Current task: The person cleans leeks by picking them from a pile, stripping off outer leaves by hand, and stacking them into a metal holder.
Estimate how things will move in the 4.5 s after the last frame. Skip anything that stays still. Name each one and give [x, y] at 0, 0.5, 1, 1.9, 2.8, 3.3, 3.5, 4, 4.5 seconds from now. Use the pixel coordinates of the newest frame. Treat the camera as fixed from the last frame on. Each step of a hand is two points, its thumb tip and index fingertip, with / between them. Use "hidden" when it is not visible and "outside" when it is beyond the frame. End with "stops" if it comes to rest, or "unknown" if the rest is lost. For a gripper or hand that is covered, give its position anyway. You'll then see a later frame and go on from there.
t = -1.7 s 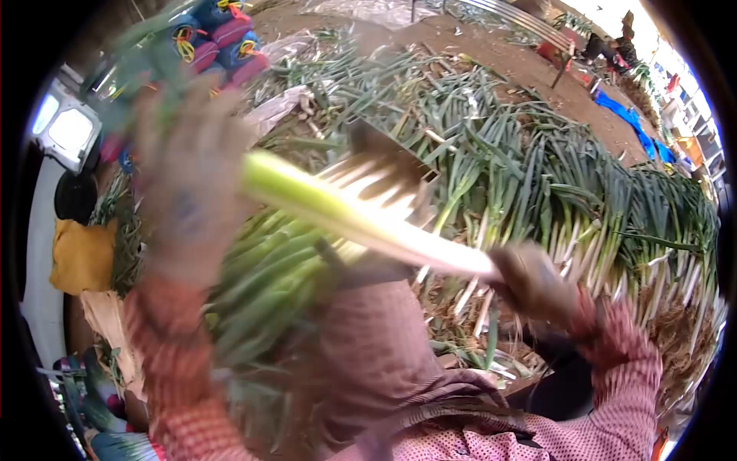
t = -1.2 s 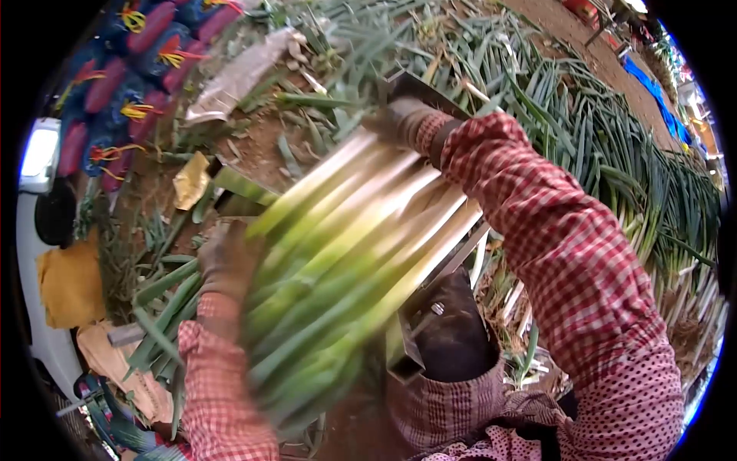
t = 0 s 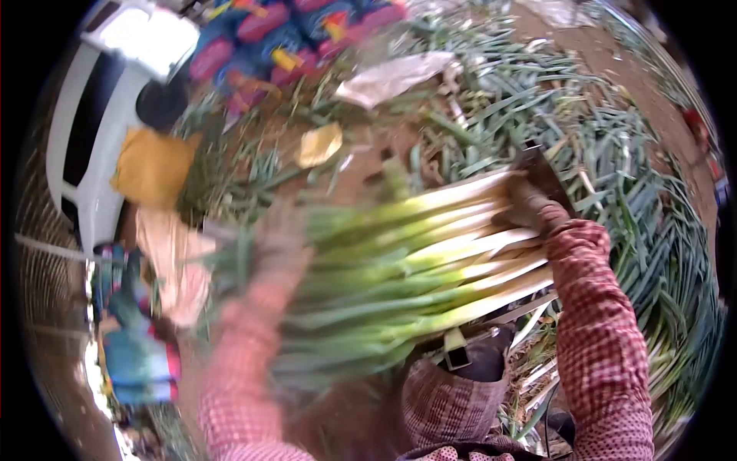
first bunch of leeks: [368, 217] [410, 212] [418, 205] [418, 205] [418, 205] [418, 205] [418, 205] hidden hidden
second bunch of leeks: [607, 321] [607, 321] [607, 321] [610, 311] [631, 299] [592, 342] [613, 351] [653, 389] [633, 402]
left hand: [311, 252]/[301, 214] [373, 277]/[353, 228] [432, 273]/[414, 251] [566, 355]/[559, 352] [608, 338]/[607, 329] [566, 393]/[559, 399] [581, 384]/[575, 378] [606, 311]/[605, 299] [607, 366]/[602, 378]
right hand: [500, 216]/[512, 184] [501, 214]/[515, 192] [541, 372]/[543, 365] [586, 351]/[585, 348] [612, 342]/[604, 337] [560, 402]/[551, 391] [590, 418]/[580, 411] outside/[621, 455] outside/[591, 446]

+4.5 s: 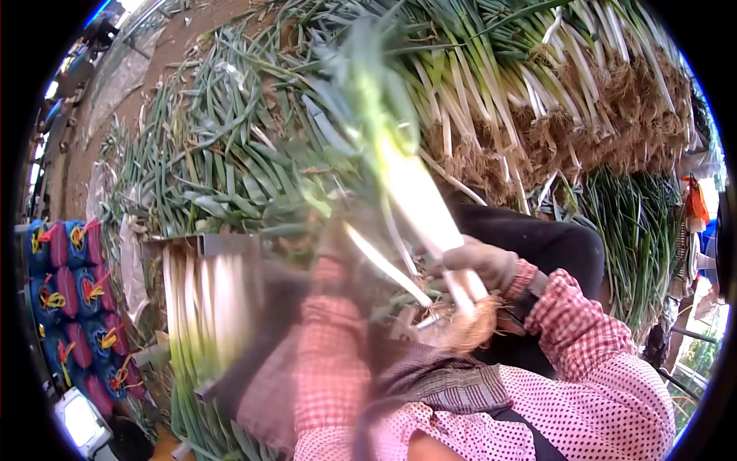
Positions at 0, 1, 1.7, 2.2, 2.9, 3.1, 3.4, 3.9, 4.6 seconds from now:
second bunch of leeks: [397, 161] [378, 236] [79, 395] [180, 383] [184, 353] [180, 366] [199, 368] [185, 349] [174, 361]
left hand: [340, 197]/[360, 202] [383, 261]/[405, 246] unknown
right hand: [448, 263]/[420, 258] [478, 353]/[479, 322] outside [170, 330]/[165, 332] [171, 262]/[164, 259] [172, 261]/[167, 259] [170, 264]/[166, 261] [175, 264]/[173, 260] [174, 282]/[162, 286]

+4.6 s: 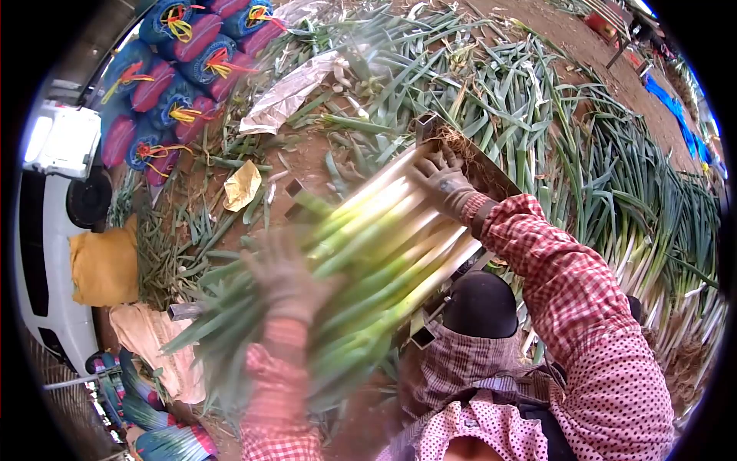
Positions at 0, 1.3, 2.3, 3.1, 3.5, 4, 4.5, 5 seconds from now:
second bunch of leeks: [328, 236] [356, 223] [356, 223] hidden hidden hidden hidden hidden
third bunch of leeks: hidden [599, 277] [578, 271] [623, 251] [609, 235] [579, 272] [599, 354] [645, 350]
left hand: [344, 271]/[296, 230] [330, 263]/[309, 236] [547, 319]/[539, 322] [589, 310]/[589, 311] [573, 295]/[570, 301] [527, 305]/[532, 320] [576, 324]/[600, 324] [643, 361]/[680, 322]
right hand: [430, 184]/[411, 170] [538, 290]/[536, 281] [587, 317]/[588, 320] [618, 296]/[621, 299] [601, 283]/[606, 285] [530, 345]/[526, 342] [578, 451]/[579, 439] outside/[621, 459]

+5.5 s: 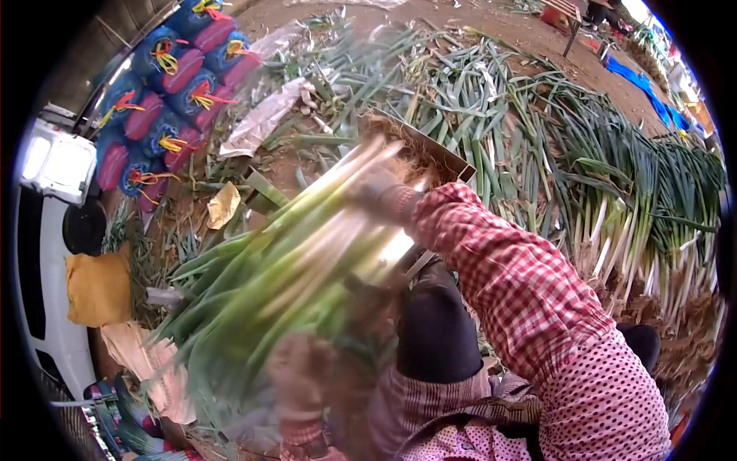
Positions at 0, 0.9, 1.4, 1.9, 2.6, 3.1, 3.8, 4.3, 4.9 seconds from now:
third bunch of leeks: [299, 256] [286, 247] [319, 237] hidden hidden hidden hidden hidden hidden
fourth bunch of leeks: hidden hidden hidden [620, 226] [645, 215] [549, 218] [550, 236] [613, 305] [336, 283]
left hand: [269, 324]/[271, 307] [293, 269]/[275, 227] [296, 268]/[275, 230] [378, 263]/[366, 231] [580, 260]/[576, 258] [525, 265]/[527, 270] [544, 276]/[536, 275] [602, 255]/[598, 257] [325, 323]/[313, 302]
right hand: [360, 193]/[354, 193] [356, 159]/[353, 138] [356, 171]/[365, 167] [599, 272]/[601, 271] [620, 253]/[622, 261] [533, 291]/[531, 291] [560, 333]/[554, 332] [607, 456]/[607, 429] [409, 201]/[407, 198]

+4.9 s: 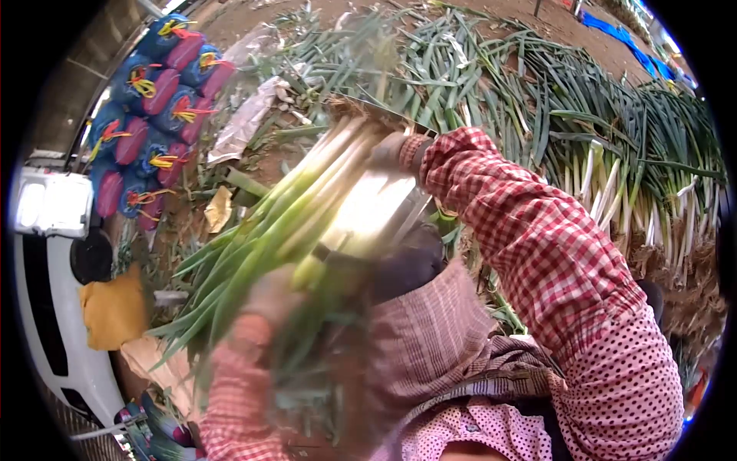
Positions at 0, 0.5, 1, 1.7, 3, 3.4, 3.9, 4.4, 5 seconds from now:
fourth bunch of leeks: [317, 259] [352, 243] hidden hidden hidden hidden hidden hidden hidden
fifth bunch of leeks: hidden hidden [620, 178] [511, 172] [549, 170] [557, 147] [512, 175] [539, 175] [618, 242]
left hand: [308, 296]/[296, 279] [328, 285]/[324, 267] [451, 175]/[440, 167] [500, 220]/[503, 226] [545, 213]/[543, 224] [553, 209]/[548, 205] [496, 242]/[494, 238] [564, 239]/[564, 239] [595, 308]/[610, 282]
right hand: [376, 173]/[376, 171] [388, 168]/[385, 164] [597, 204]/[619, 213] [509, 229]/[512, 228] [533, 204]/[531, 208] [577, 171]/[585, 169] [519, 230]/[519, 233] [538, 248]/[536, 247] [615, 339]/[620, 327]

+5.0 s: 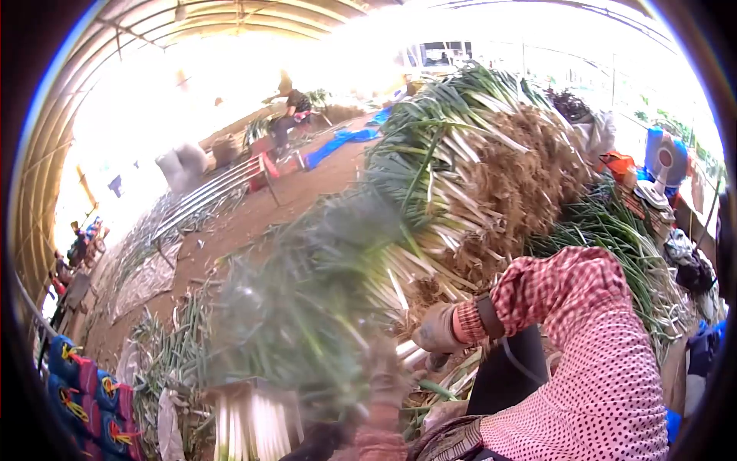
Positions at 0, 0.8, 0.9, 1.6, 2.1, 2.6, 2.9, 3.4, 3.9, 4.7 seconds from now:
fifth bunch of leeks: [334, 340] outside outside outside outside outside outside outside hidden hidden
long single leek: hidden [337, 365] [337, 365] [337, 365] [337, 365] [337, 365] [337, 365] [337, 365] [337, 365] [309, 325]
slender single leek: [345, 325] [345, 325] [345, 325] [345, 325] [345, 325] [345, 325] [345, 325] [345, 325] [345, 325] [341, 307]
left hand: [408, 359]/[386, 344] [93, 435]/[77, 419] unknown
right hand: [438, 351]/[434, 342] [226, 346]/[206, 338] [191, 398]/[187, 394] [261, 411]/[252, 411] [264, 419]/[249, 416] [263, 421]/[250, 418] [256, 425]/[254, 418] [254, 422]/[252, 419] [371, 410]/[374, 407] [366, 340]/[375, 334]

